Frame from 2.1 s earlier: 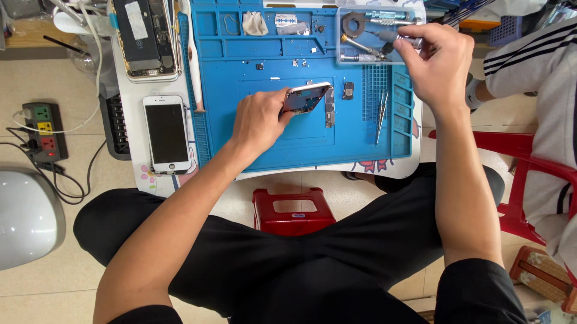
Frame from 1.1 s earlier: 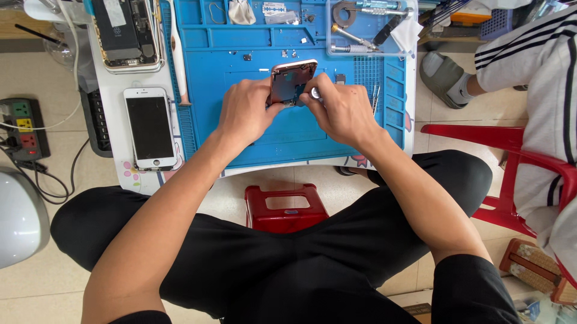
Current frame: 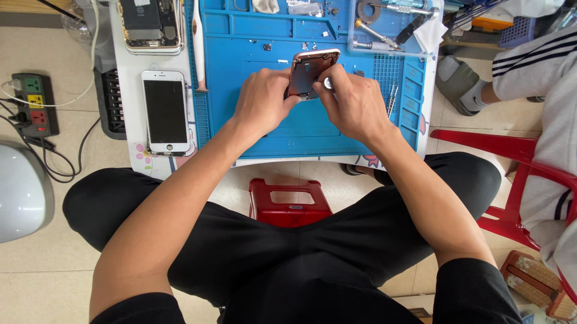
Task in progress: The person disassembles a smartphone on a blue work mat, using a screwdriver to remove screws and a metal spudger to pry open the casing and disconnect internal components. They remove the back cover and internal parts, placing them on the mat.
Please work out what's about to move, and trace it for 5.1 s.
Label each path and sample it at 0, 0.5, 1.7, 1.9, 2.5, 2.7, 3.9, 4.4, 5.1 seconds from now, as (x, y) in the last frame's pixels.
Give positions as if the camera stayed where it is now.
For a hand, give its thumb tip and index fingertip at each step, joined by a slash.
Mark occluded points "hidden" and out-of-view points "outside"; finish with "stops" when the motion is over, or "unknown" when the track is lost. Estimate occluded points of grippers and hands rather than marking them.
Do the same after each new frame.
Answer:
silver precision screwdriver: (325, 84) (322, 85) (314, 87) (312, 87) hidden hidden (416, 22) (399, 25) (402, 27)
curved metal tweezers: (392, 101) (392, 101) (392, 101) (392, 101) (392, 101) (392, 101) (392, 101) (392, 101) (409, 112)
left hand: (294, 91)/(290, 96) (293, 94)/(289, 96) (293, 93)/(288, 96) (293, 94)/(288, 96) (293, 93)/(288, 97) (293, 93)/(287, 97) (301, 99)/(299, 81) (301, 98)/(299, 83) (296, 93)/(287, 97)
right hand: (322, 82)/(324, 83) (318, 83)/(321, 82) (319, 88)/(321, 87) (314, 89)/(320, 85) (319, 91)/(316, 86) (321, 86)/(318, 84) (420, 24)/(417, 16) (413, 31)/(415, 21) (386, 111)/(388, 105)

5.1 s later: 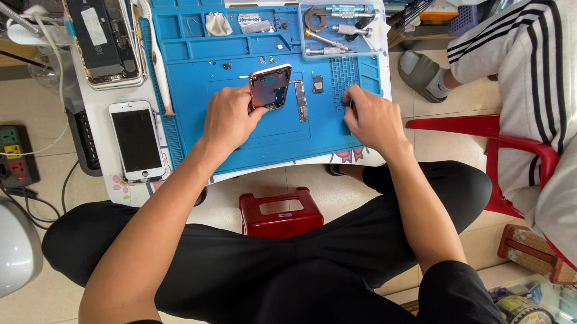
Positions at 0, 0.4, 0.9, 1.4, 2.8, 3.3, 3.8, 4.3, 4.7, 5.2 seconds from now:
curved metal tweezers: (352, 104) (347, 115) (294, 120) (277, 115) (275, 115) (275, 115) (273, 118) (278, 120) stops
left hand: (261, 104)/(252, 109) (259, 104)/(251, 111) (259, 104)/(253, 108) (267, 108)/(266, 96) (266, 108)/(265, 96) (266, 110)/(265, 95) (265, 109)/(266, 95) (265, 111)/(264, 96) (258, 104)/(254, 106) (258, 105)/(254, 106)
right hand: (348, 109)/(349, 103) (345, 118)/(339, 103) (292, 117)/(293, 115) (282, 111)/(285, 111) (281, 111)/(286, 110) (280, 110)/(283, 127) (279, 115)/(281, 117) stops

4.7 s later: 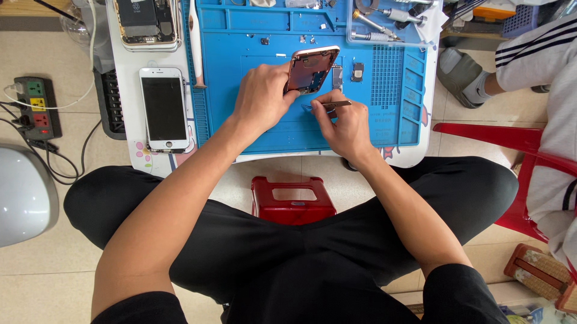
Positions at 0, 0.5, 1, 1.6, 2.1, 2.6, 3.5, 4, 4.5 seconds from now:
curved metal tweezers: (330, 104) (330, 106) (328, 109) (328, 111) (331, 109) (336, 109) (325, 140) (322, 143) (356, 117)
left hand: (293, 85)/(289, 87) (293, 86)/(290, 86) (293, 84)/(290, 87) (296, 85)/(290, 86) (295, 87)/(291, 86) (301, 93)/(300, 79) stops
right hand: (314, 101)/(315, 105) (315, 103)/(315, 106) (313, 104)/(314, 107) (314, 106)/(313, 110) (316, 105)/(317, 107) (321, 107)/(324, 108) (307, 142)/(310, 142) (305, 143)/(308, 143) (333, 113)/(331, 115)

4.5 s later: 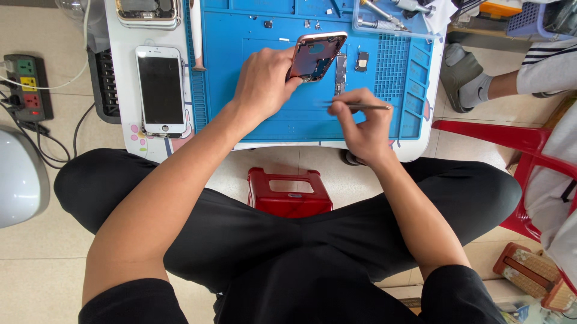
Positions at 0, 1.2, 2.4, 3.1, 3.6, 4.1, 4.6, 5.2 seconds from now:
rose gold phone housing: (316, 57) (317, 61) (316, 59) (316, 64) (316, 67) (317, 68) (317, 69) (314, 59)
curved metal tweezers: (359, 106) (345, 90) (345, 124) (353, 105) (354, 97) (339, 108) (337, 108) (341, 104)
left hand: (300, 81)/(302, 67) (295, 78)/(295, 75) (297, 74)/(293, 73) (297, 79)/(295, 74) (299, 80)/(294, 77) (296, 83)/(297, 77) (290, 82)/(297, 74) (300, 66)/(283, 77)
right hand: (335, 101)/(333, 103) (333, 79)/(327, 74) (331, 109)/(326, 112) (332, 91)/(328, 94) (338, 88)/(333, 92) (323, 101)/(321, 105) stops

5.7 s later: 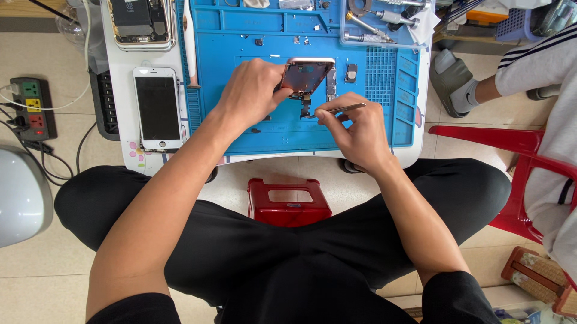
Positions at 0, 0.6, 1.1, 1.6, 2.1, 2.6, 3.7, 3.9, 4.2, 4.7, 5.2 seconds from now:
rose gold phone housing: (307, 77) (308, 83) (306, 78) (306, 81) (307, 78) (307, 79) (308, 77) (308, 77) (306, 75) (296, 47) (306, 54)
curved metal tweezers: (341, 109) (346, 92) (354, 86) (329, 113) (312, 116) (304, 106) (312, 96) (311, 95) (325, 99) (373, 90) (343, 94)
left hand: (292, 93)/(285, 87) (286, 87)/(279, 97) (282, 87)/(279, 98) (278, 94)/(291, 84) (274, 89)/(286, 82) (276, 89)/(283, 86) (274, 89)/(292, 78) (275, 89)/(292, 79) (273, 92)/(285, 86) (298, 91)/(306, 71) (295, 85)/(299, 88)
right hand: (319, 111)/(316, 112) (323, 95)/(318, 97) (333, 86)/(324, 88) (306, 108)/(307, 107) (296, 101)/(297, 102) (290, 99)/(294, 97) (293, 93)/(296, 92) (293, 93)/(297, 93) (305, 92)/(307, 96) (368, 81)/(351, 70) (326, 98)/(322, 94)

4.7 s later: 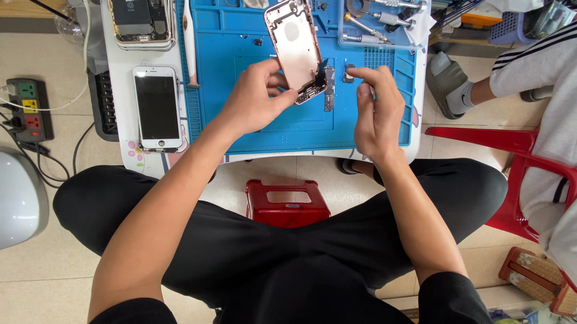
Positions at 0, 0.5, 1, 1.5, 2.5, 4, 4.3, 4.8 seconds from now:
rose gold phone housing: (296, 50) (306, 56) (312, 62) (315, 65) (310, 67) (321, 80) (320, 74) (326, 78)
curved metal tweezers: (371, 92) (342, 95) (334, 102) (326, 109) (320, 114) (325, 119) (329, 119) (323, 123)
left hand: (298, 93)/(306, 73) (295, 87)/(299, 90) (299, 91)/(302, 92) (301, 94)/(304, 97) (302, 94)/(305, 96) (308, 107)/(301, 119) (310, 101)/(306, 118) (311, 104)/(304, 117)
right hand: (366, 83)/(350, 73) (325, 100)/(322, 96) (320, 110)/(317, 105) (320, 113)/(313, 111) (315, 116)/(311, 114) (312, 125)/(310, 125) (313, 124)/(311, 123) (316, 124)/(315, 122)

